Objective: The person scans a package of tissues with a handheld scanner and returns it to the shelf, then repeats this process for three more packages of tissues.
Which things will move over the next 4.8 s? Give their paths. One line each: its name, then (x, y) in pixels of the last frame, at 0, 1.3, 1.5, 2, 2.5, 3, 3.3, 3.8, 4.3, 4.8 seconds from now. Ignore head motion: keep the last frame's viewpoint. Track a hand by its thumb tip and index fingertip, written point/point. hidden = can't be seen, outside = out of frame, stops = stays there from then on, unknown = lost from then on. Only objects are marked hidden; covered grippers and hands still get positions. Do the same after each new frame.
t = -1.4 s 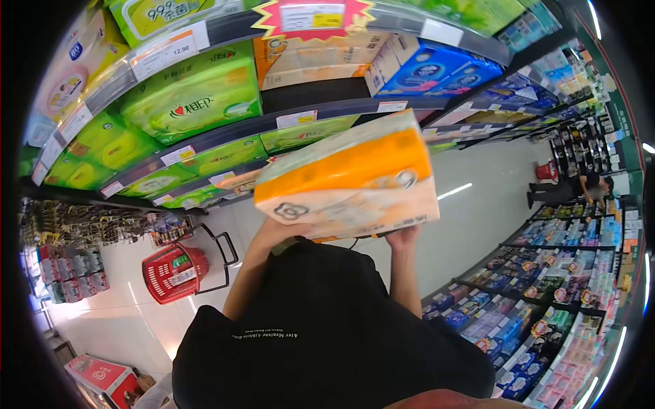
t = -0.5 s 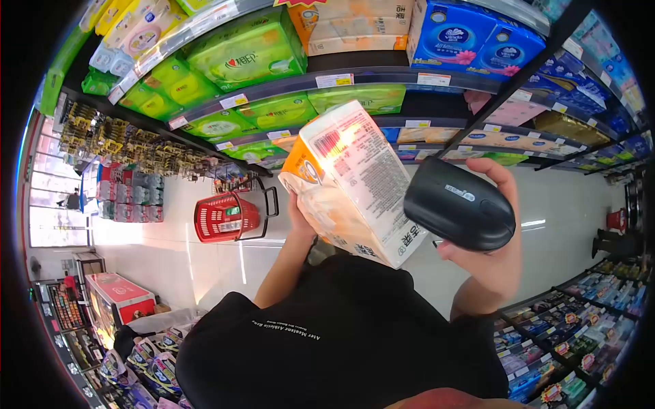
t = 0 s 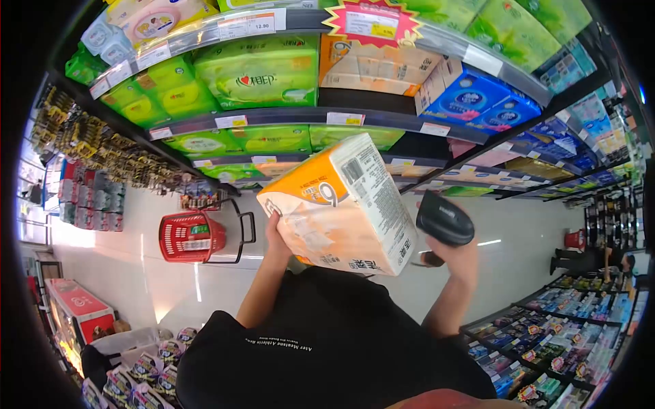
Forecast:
orange and white tissue pack: (338, 208) (379, 133) (375, 129) (364, 123) (353, 83) (355, 84) (371, 79) (379, 79) stops
blue tissue pack with pink flower: (458, 94) (458, 94) (458, 94) (458, 94) (458, 94) (458, 94) (458, 94) (467, 97) (442, 138) (429, 158)
black handheld barcode scanner: (444, 221) (454, 161) (455, 163) (479, 155) (464, 145) (448, 179) (458, 185) (488, 184) (499, 167) (479, 188)
left hand: (273, 209)/(291, 195) (341, 125)/(318, 107) (318, 105)/(313, 101) (350, 105)/(326, 91) (372, 91)/(365, 65) (397, 102)/(393, 74) (467, 109)/(482, 88) (480, 110)/(493, 85) (431, 135)/(429, 136) (445, 163)/(432, 148)
right hand: (426, 244)/(434, 204) (442, 169)/(441, 151) (441, 170)/(441, 153) (469, 152)/(453, 123) (449, 136)/(456, 103) (439, 189)/(441, 177) (452, 194)/(453, 185) (478, 189)/(481, 171) (495, 170)/(489, 153) (472, 192)/(469, 182)

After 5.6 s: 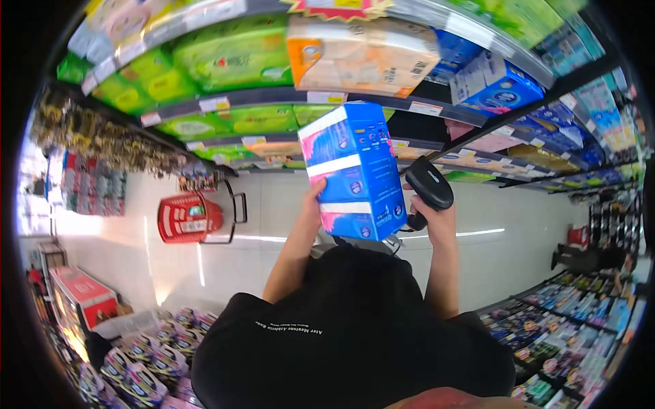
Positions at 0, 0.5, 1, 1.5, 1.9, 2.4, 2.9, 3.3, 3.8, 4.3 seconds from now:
blue tissue pack with pink flower: (353, 172) (316, 178) (335, 195) (306, 196) (290, 188) (270, 198) (240, 193) (249, 202) (255, 205) (256, 210)
black handheld barcode scanner: (428, 185) (385, 196) (376, 199) (349, 200) (295, 224) (369, 272) (452, 347) (518, 399) (528, 390) (518, 396)
left hand: (319, 177)/(334, 168) (297, 211)/(267, 176) (289, 240)/(269, 186) (276, 222)/(266, 184) (277, 212)/(254, 182) (258, 215)/(272, 197) (321, 205)/(337, 194) (319, 209)/(336, 199) (322, 216)/(339, 207) (322, 223)/(339, 215)
right hand: (410, 202)/(415, 180) (367, 208)/(373, 197) (353, 206)/(351, 197) (336, 217)/(339, 204) (286, 248)/(286, 239) (351, 309)/(331, 275) unknown

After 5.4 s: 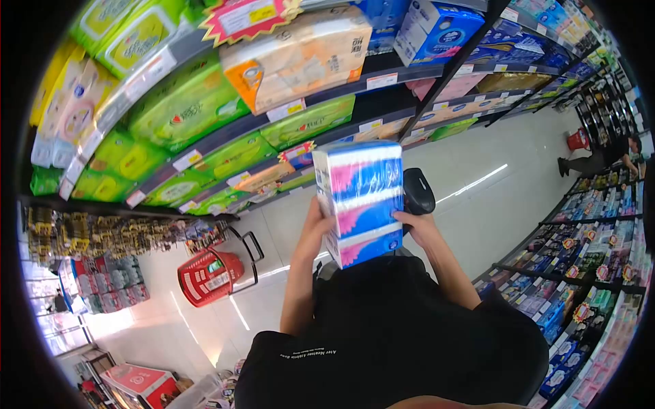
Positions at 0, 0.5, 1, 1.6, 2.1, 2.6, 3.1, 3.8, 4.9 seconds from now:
blue tissue pack with pink flower: (360, 202) (408, 115) (385, 86) (396, 85) (390, 34) (396, 27) (396, 34) stops
blue tissue pack with pink flower: (438, 33) (438, 33) (438, 33) (438, 33) (438, 33) (438, 33) (433, 36) (433, 82) (387, 124)
black handheld barcode scanner: (418, 192) (463, 127) (450, 85) (466, 84) (462, 72) (463, 90) (472, 90) (493, 101) (469, 146)
left hand: (334, 217)/(329, 189) (406, 140)/(384, 92) (393, 103)/(371, 87) (371, 77)/(375, 83) (434, 66)/(431, 28) (431, 40)/(432, 7) (450, 39)/(450, 15) (433, 65)/(418, 67) (391, 137)/(384, 121)
right hand: (395, 215)/(397, 191) (439, 140)/(441, 124) (443, 101)/(438, 86) (469, 96)/(456, 91) (461, 90)/(453, 78) (461, 103)/(450, 84) (468, 101)/(460, 83) (490, 112)/(476, 96) (461, 166)/(457, 144)

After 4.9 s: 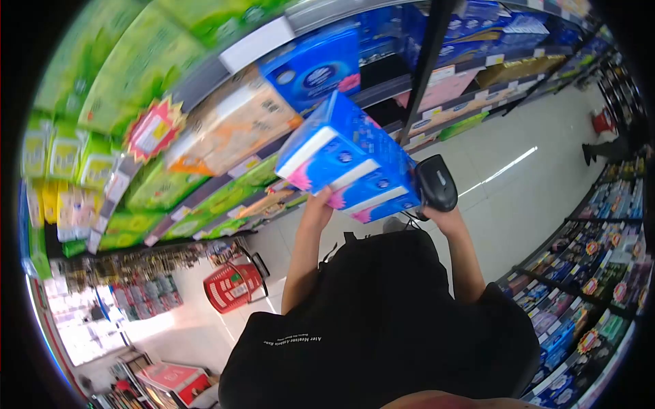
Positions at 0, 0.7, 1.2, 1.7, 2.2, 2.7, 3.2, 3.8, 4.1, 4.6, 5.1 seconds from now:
blue tissue pack with pink flower: (348, 162) (290, 247) (305, 273) (282, 266) (281, 263) (292, 276) (302, 252) (418, 145) (402, 97) (404, 91) (407, 58)
black handheld barcode scanner: (435, 184) (340, 251) (343, 276) (326, 289) (319, 280) (280, 335) (344, 276) (452, 195) (461, 134) (469, 111) (484, 80)
left hand: (331, 193)/(331, 169) (262, 259)/(270, 243) (257, 276)/(284, 255) (259, 274)/(277, 250) (251, 282)/(262, 261) (266, 290)/(276, 269) (272, 267)/(283, 254) (401, 185)/(374, 122) (401, 131)/(379, 94) (395, 103)/(378, 95) (394, 95)/(368, 76)
right hand: (423, 210)/(422, 182) (332, 277)/(333, 253) (339, 290)/(325, 271) (320, 313)/(321, 273) (314, 305)/(311, 268) (288, 359)/(271, 312) (338, 297)/(342, 263) (445, 193)/(439, 190) (452, 141)/(449, 137) (462, 111)/(455, 111) (472, 96)/(460, 72)

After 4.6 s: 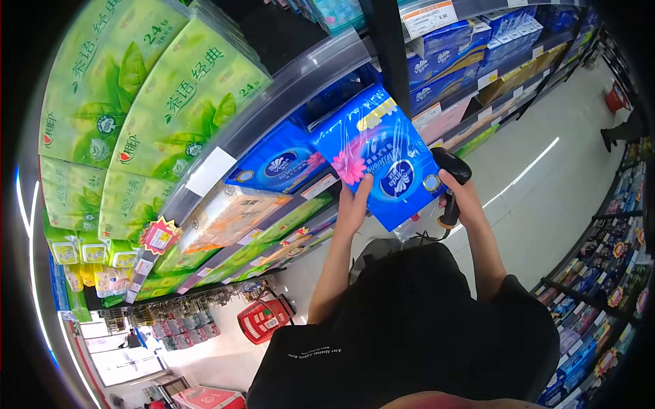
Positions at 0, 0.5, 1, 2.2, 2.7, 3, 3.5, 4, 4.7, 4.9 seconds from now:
blue tissue pack with pink flower: (379, 156) (363, 136) (343, 110) (296, 156) stops
green tissue pack: (210, 280) (210, 280) (210, 280) (210, 280) (210, 280) (210, 280) (210, 280) (210, 281) (214, 295) (216, 295)
black handheld barcode scanner: (451, 168) (454, 144) (432, 147) (309, 249) (259, 305) (255, 305) (239, 280) (226, 277) (227, 285) (231, 293)
left hand: (367, 177)/(355, 163) (345, 195)/(328, 163) (352, 143)/(317, 104) (300, 297)/(299, 295) (249, 310)/(250, 312) (216, 292)/(220, 290) (201, 278)/(204, 279) (205, 275)/(208, 276) (208, 305)/(213, 302) (213, 300)/(220, 305)
right hand: (441, 173)/(437, 168) (436, 174)/(426, 137) (408, 173)/(404, 128) (312, 267)/(305, 257) (264, 318)/(262, 312) (260, 318)/(258, 312) (244, 295)/(241, 288) (232, 284)/(225, 272) (231, 297)/(228, 283) (235, 305)/(230, 290)

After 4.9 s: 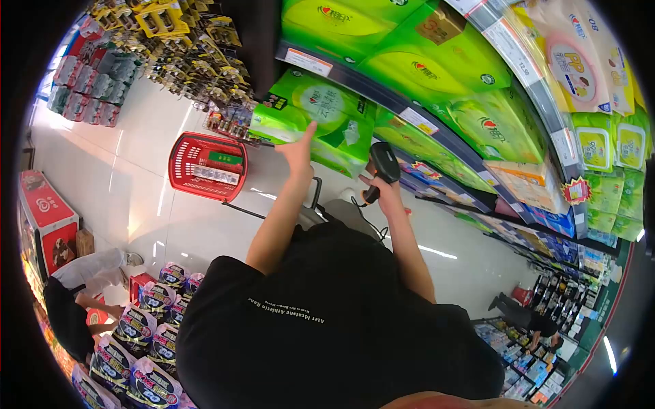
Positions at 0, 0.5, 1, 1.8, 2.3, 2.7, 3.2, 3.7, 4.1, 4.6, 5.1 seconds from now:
green tissue pack: (313, 121) (314, 127) (305, 178) (339, 209) (351, 240) (351, 239) (313, 174) (309, 140) (312, 135) (318, 137) (319, 125)
black handheld barcode scanner: (384, 164) (396, 178) (412, 163) (457, 258) (465, 297) (458, 287) (392, 199) (380, 154) (382, 149) (388, 142) (385, 139)
left hand: (314, 127)/(284, 132) (306, 145)/(290, 137) (251, 191)/(266, 183) (312, 253)/(329, 228) (324, 284)/(348, 259) (326, 281)/(343, 253) (295, 206)/(295, 192) (303, 174)/(303, 160) (312, 169)/(308, 155) (325, 175)/(311, 158) (316, 144)/(305, 134)
right hand: (372, 181)/(377, 156) (382, 194)/(383, 171) (396, 184)/(400, 146) (444, 279)/(448, 255) (468, 304)/(453, 302) (452, 302)/(444, 290) (382, 215)/(379, 195) (366, 169)/(364, 152) (369, 161)/(366, 150) (374, 154)/(373, 144) (372, 147)/(370, 141)

